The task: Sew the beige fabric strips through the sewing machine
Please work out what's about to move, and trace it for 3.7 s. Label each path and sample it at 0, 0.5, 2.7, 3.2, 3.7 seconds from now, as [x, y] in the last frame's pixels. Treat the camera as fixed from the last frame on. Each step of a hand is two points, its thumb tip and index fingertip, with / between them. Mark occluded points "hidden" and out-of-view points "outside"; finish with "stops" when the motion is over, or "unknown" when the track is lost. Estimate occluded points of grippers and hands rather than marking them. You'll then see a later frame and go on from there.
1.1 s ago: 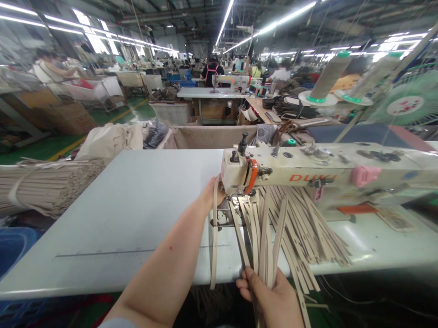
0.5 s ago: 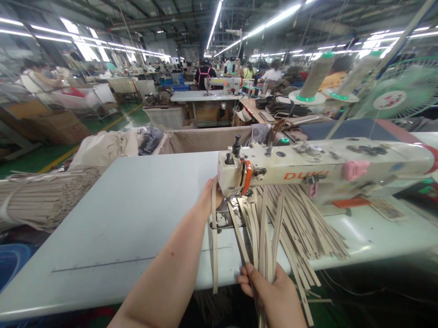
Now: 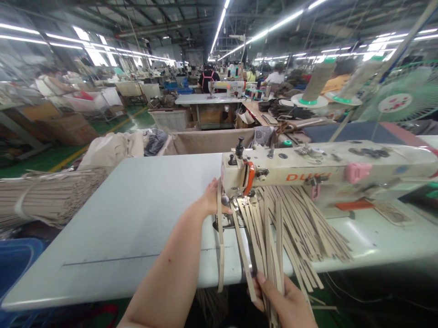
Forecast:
bunch of beige fabric strips: [270, 255] [269, 259] [251, 255] [263, 252] [275, 248]
beige fabric strip: [242, 248] [239, 237] hidden hidden hidden
beige fabric strip: hidden [248, 271] [229, 275] [240, 266] [249, 258]
left hand: [229, 212]/[229, 183] [230, 213]/[231, 190] [228, 203]/[229, 182] [226, 201]/[229, 185] unknown
right hand: [256, 267]/[256, 274] [251, 284]/[253, 285] [227, 306]/[223, 307] unknown

